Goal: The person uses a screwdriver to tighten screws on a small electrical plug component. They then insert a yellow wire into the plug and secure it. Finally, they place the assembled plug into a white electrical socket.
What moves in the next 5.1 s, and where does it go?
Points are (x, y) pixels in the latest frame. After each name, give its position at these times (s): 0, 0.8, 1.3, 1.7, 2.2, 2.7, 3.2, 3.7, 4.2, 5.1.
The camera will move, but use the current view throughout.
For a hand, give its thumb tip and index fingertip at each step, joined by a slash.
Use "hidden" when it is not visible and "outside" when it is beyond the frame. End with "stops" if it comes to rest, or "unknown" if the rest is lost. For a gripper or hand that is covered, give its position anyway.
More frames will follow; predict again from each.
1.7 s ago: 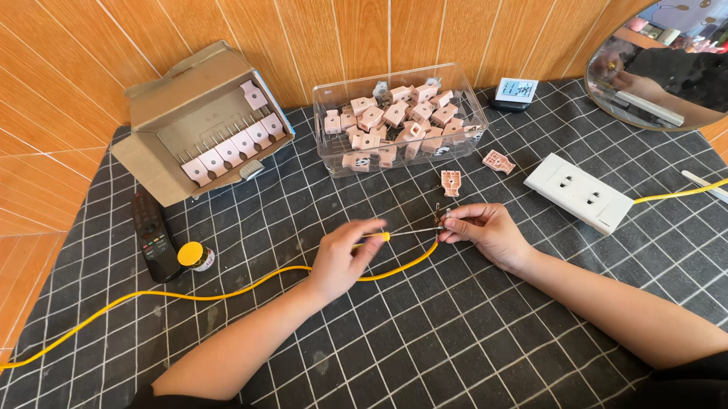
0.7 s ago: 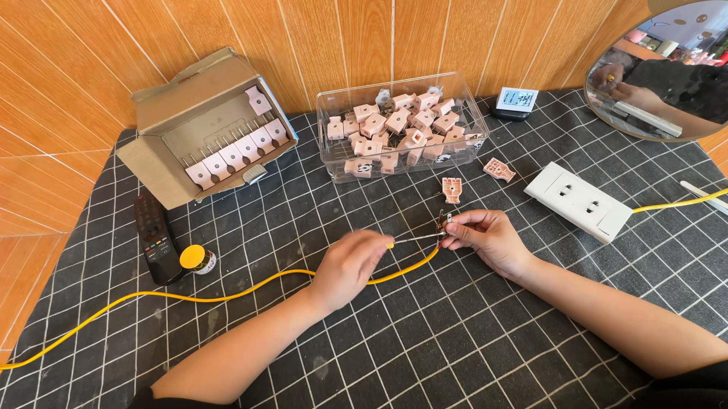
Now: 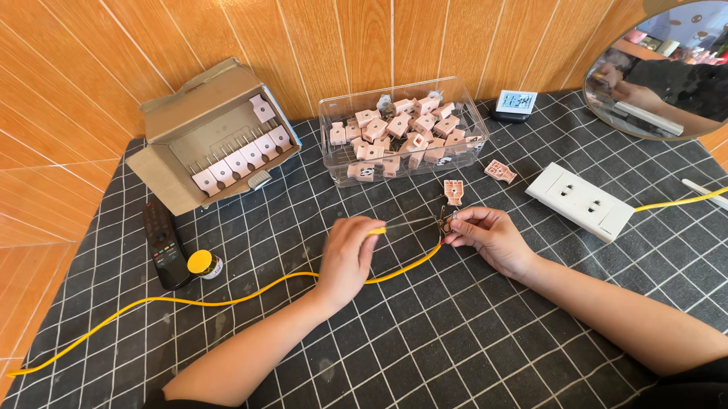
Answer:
yellow-handled screwdriver: (382, 229) (365, 229) stops
yellow cable with metal prongs: (232, 302) (233, 297) (230, 297) (228, 298) (235, 301) (234, 315) (228, 326) (226, 327) (230, 328) (222, 340)
pink plug shell half: (499, 172) (499, 172) (478, 197) (464, 213) (438, 221) (433, 221) (424, 276) (421, 246) (435, 225) (426, 234)
left hand: (372, 235)/(384, 225) (400, 273)/(399, 267) (399, 269)/(398, 265) (395, 256)/(393, 252) (397, 264)/(407, 262) (401, 271)/(406, 275) (396, 261)/(403, 260) (397, 259)/(405, 252) (404, 263)/(415, 267) (406, 273)/(406, 284)
right hand: (453, 223)/(448, 221) (469, 196)/(486, 158) (466, 219)/(464, 198) (470, 224)/(476, 206) (429, 223)/(421, 220) (431, 230)/(421, 206) (412, 258)/(414, 213) (414, 260)/(414, 244) (423, 232)/(417, 224) (423, 240)/(405, 223)

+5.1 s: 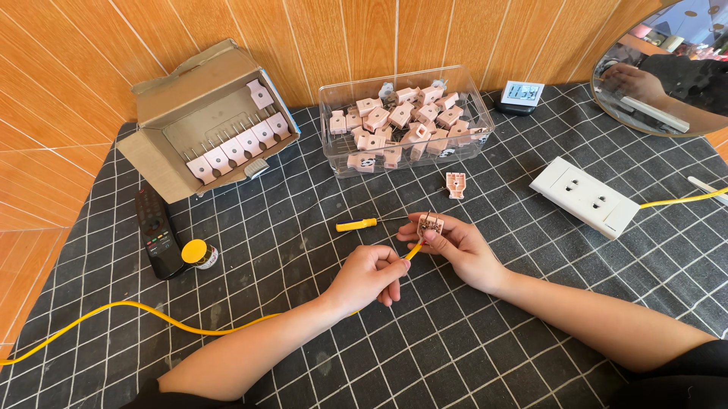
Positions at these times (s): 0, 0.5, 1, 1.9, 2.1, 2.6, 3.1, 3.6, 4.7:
yellow cable with metal prongs: (221, 333) (223, 331) (222, 317) (226, 308) (226, 306) (322, 315) (236, 306) (227, 303) (218, 308)
pink plug shell half: (430, 227) (430, 230) (429, 234) (416, 259) (417, 255) (418, 250) (426, 255) stops
pink plug shell half: (456, 184) (456, 184) (456, 184) (456, 184) (456, 184) (464, 195) (424, 242) (421, 244) (425, 251)
left hand: (409, 267)/(408, 278) (412, 275)/(422, 262) (408, 275)/(417, 268) (409, 249)/(410, 245) (409, 244)/(408, 238) (466, 204)/(473, 183) (422, 258)/(428, 235) (420, 261)/(424, 239) (424, 200)/(435, 198)
right hand: (427, 233)/(408, 216) (429, 225)/(408, 216) (424, 230)/(408, 225) (404, 265)/(396, 270) (404, 258)/(396, 264) (409, 250)/(397, 255) (416, 245)/(404, 250) (418, 242)/(406, 241) (413, 264)/(404, 252)

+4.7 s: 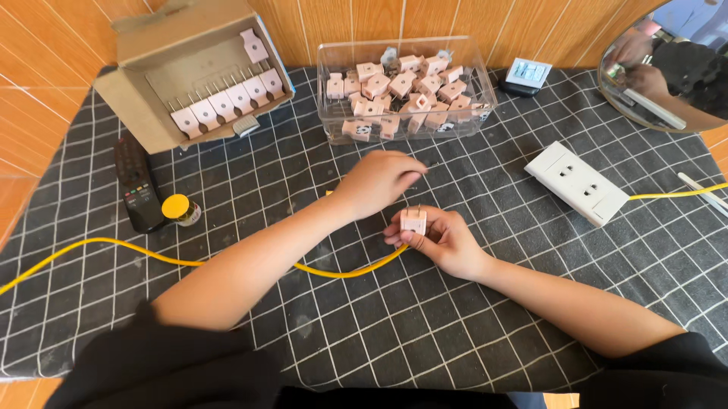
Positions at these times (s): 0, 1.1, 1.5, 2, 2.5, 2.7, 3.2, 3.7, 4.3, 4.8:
yellow-handled screwdriver: (330, 193) (330, 193) (330, 193) (355, 189) (356, 200) (352, 204) (366, 206) (367, 208) (354, 205) (357, 201)
yellow cable with metal prongs: (196, 264) (209, 261) (210, 258) (205, 262) stops
pink plug shell half: (413, 224) (407, 214) (403, 218) (417, 201) stops
pink plug shell half: (413, 223) (407, 213) (403, 217) (417, 200) stops
left hand: (417, 171)/(428, 171) (400, 228)/(401, 221) (400, 226)/(395, 194) (343, 199)/(352, 189) (363, 212)/(364, 207) (360, 213)/(359, 214) (366, 224)/(372, 223) (374, 219)/(385, 210) (372, 221)/(382, 209) (394, 226)/(396, 208)
right hand: (399, 235)/(391, 223) (394, 228)/(390, 217) (391, 232)/(387, 226) (408, 211)/(396, 202) (409, 211)/(396, 201) (410, 214)/(399, 203) (409, 214)/(402, 207) (402, 211)/(401, 217) stops

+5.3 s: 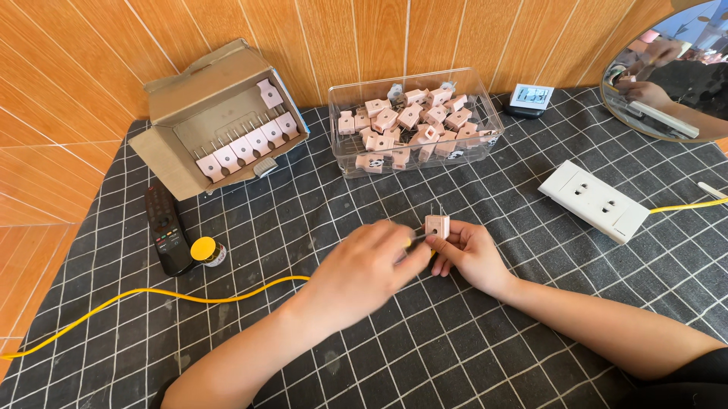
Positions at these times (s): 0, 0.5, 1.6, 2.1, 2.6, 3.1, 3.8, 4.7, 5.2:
yellow-handled screwdriver: (406, 242) (389, 241) (402, 236) (405, 241) (412, 232) (350, 206) stops
yellow cable with metal prongs: (231, 300) (233, 297) (234, 295) (235, 294) (234, 295) (229, 294) (223, 314) (224, 278) (226, 285)
pink plug shell half: (438, 227) (441, 225) (449, 219) (453, 215) (451, 217) (452, 215) (440, 261) (423, 256) (420, 263)
pink plug shell half: (436, 227) (437, 225) (446, 219) (450, 215) (447, 217) (449, 215) (438, 261) (420, 255) (418, 263)
white electrical socket: (594, 200) (594, 200) (594, 200) (594, 200) (594, 200) (594, 200) (594, 200) (507, 216) (441, 265)
left hand: (414, 254)/(423, 247) (403, 247)/(414, 213) (408, 240)/(402, 230) (415, 257)/(416, 245) (391, 239)/(400, 230) (368, 207)/(368, 209) (445, 285)/(448, 274) (426, 274)/(418, 252) (437, 271)/(412, 262)
right hand: (427, 238)/(424, 243) (429, 235)/(425, 238) (435, 227)/(431, 225) (442, 224)/(437, 225) (439, 225)/(436, 229) (459, 206)/(440, 195) (438, 243)/(447, 278) (493, 244)/(481, 193) (421, 298)/(414, 224)

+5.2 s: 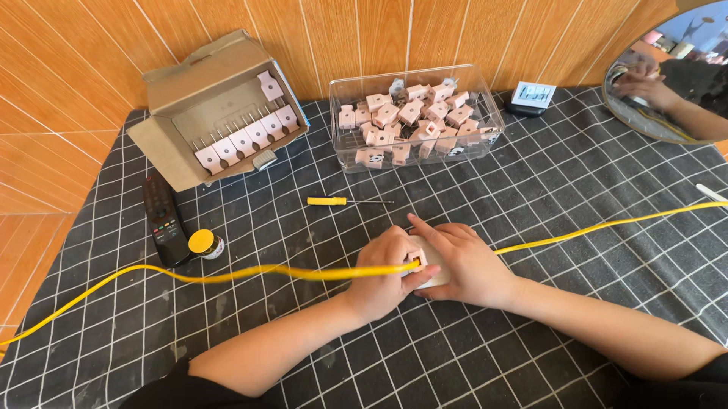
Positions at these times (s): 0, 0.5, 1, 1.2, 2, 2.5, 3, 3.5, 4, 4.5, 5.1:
yellow cable with metal prongs: (222, 277) (244, 300) (232, 273) stops
pink plug shell half: (417, 259) (454, 254) (421, 252) stops
pink plug shell half: (415, 259) (452, 254) (419, 252) stops
left hand: (434, 267)/(410, 258) (469, 266)/(443, 248) (426, 271)/(414, 246) (421, 295)/(416, 242) (422, 291)/(415, 226) (420, 292)/(421, 247) (421, 292)/(418, 243) (420, 292)/(418, 241) (420, 293)/(418, 249) (419, 292)/(418, 242) (420, 292)/(412, 224)
right hand: (418, 294)/(412, 220) (438, 300)/(437, 205) (439, 294)/(451, 215) (440, 294)/(449, 217) (442, 293)/(443, 219) (441, 293)/(441, 220) (440, 292)/(433, 235) (441, 291)/(432, 234) (441, 291)/(432, 235) (440, 291)/(431, 234) (441, 294)/(438, 224)

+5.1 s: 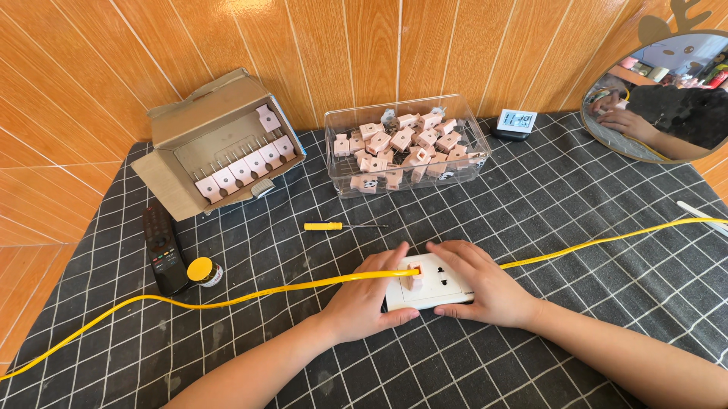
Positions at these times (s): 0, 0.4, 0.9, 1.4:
right hand: (436, 315)/(429, 246) (495, 315)/(506, 232) (584, 289)/(600, 185) (582, 309)/(585, 243)

